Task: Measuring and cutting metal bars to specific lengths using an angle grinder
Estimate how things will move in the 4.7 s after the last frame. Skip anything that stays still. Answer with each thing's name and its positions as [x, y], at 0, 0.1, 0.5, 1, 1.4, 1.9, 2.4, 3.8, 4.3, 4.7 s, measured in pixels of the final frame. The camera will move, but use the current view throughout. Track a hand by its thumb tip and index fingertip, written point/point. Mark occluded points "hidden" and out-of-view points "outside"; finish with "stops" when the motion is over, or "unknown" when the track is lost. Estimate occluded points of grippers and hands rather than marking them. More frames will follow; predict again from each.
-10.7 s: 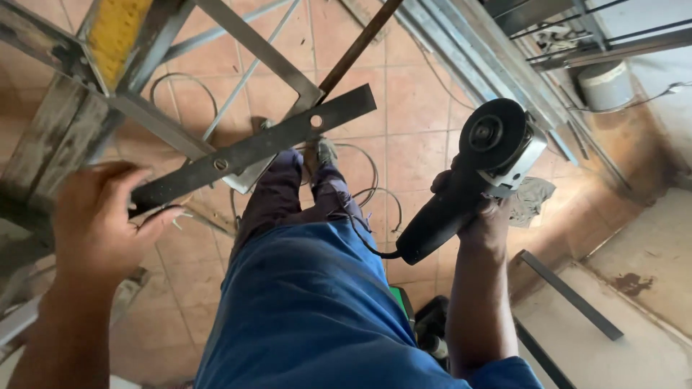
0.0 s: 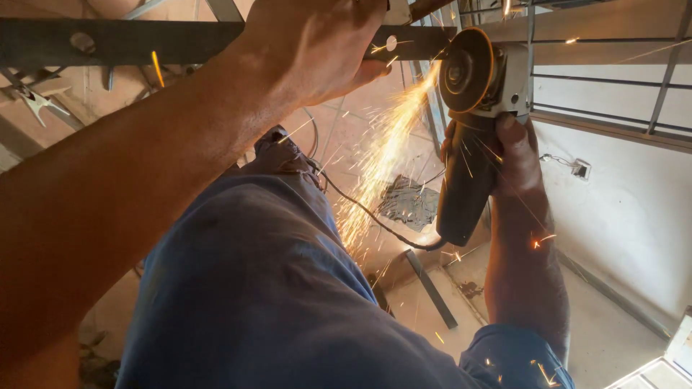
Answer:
right hand: [503, 122]/[463, 106] [503, 122]/[462, 108] [503, 121]/[462, 106] [507, 115]/[461, 109] [504, 116]/[459, 107] [508, 113]/[465, 104] [507, 112]/[464, 103] [507, 111]/[461, 105] [503, 111]/[457, 111] [502, 105]/[462, 105]

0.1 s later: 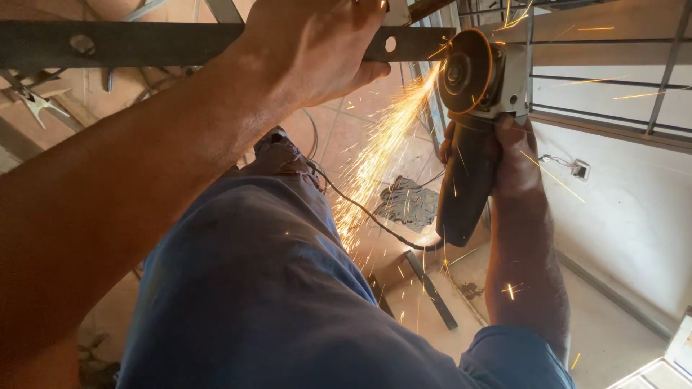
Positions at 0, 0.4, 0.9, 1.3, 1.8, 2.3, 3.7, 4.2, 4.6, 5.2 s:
left hand: [385, 69]/[359, 15] [386, 70]/outside [384, 70]/[366, 0] [385, 69]/outside [385, 70]/[365, 2] [385, 70]/outside [387, 66]/outside [386, 66]/outside [386, 65]/outside [382, 65]/[357, 2]
right hand: [503, 122]/[462, 108] [503, 122]/[462, 106] [506, 115]/[461, 110] [504, 116]/[459, 107] [508, 113]/[465, 104] [507, 112]/[463, 103] [506, 112]/[461, 105] [503, 111]/[456, 111] [501, 105]/[462, 105] [511, 102]/[460, 99]

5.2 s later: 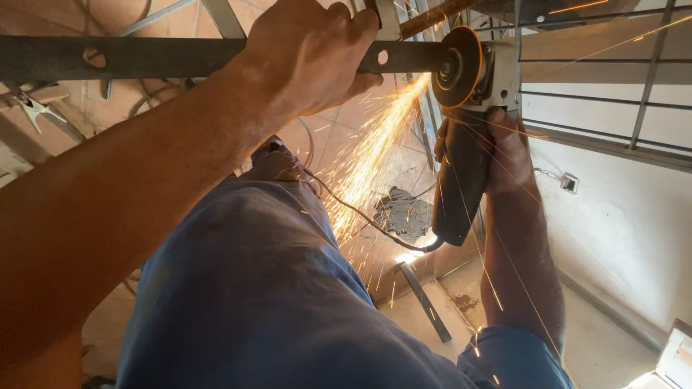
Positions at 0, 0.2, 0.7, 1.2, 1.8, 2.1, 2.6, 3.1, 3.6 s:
black angle grinder: [466, 134] [466, 132] [466, 129] [463, 137] [434, 187] [434, 198] [451, 231] [441, 227] [452, 193]
dark flat metal bar with holes: [208, 58] [206, 57] [206, 59] [205, 64] [79, 56] [73, 64] outside outside [172, 56]
left hand: [378, 80]/[355, 22] [378, 81]/[361, 13] [376, 83]/[360, 14] [375, 84]/[358, 21] [267, 64]/[217, 4] [177, 51]/[129, 39] unknown
right hand: [497, 116]/[450, 113] [501, 112]/[449, 109] [498, 105]/[460, 97] [495, 111]/[435, 114] [474, 170]/[421, 151] [477, 182]/[420, 159] [508, 230]/[443, 198] [487, 224]/[437, 182] [497, 189]/[445, 164]

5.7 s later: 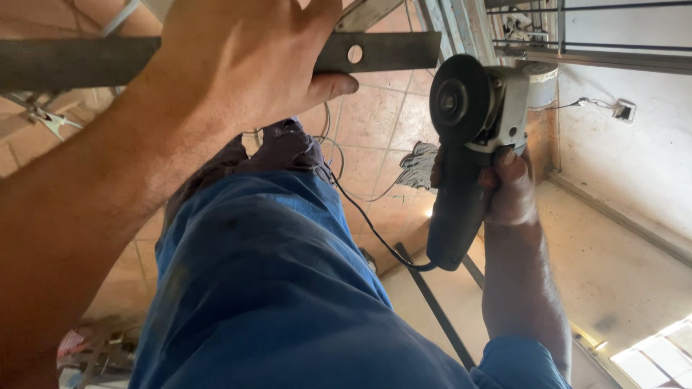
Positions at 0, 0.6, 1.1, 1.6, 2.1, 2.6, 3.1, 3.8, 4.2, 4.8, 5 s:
left hand: [350, 83]/outside [352, 79]/[315, 9] [352, 81]/[317, 10] [349, 71]/[313, 4] [351, 75]/[311, 7] [351, 76]/[312, 9] [352, 76]/[312, 10] [351, 77]/[310, 16] stops
right hand: [506, 158]/[452, 133] [502, 156]/[456, 129] [502, 155]/[455, 131] [509, 159]/[460, 131] [498, 157]/[454, 127] [495, 158]/[456, 123] [495, 156]/[453, 126] [492, 151]/[450, 133] [494, 145]/[457, 123] stops

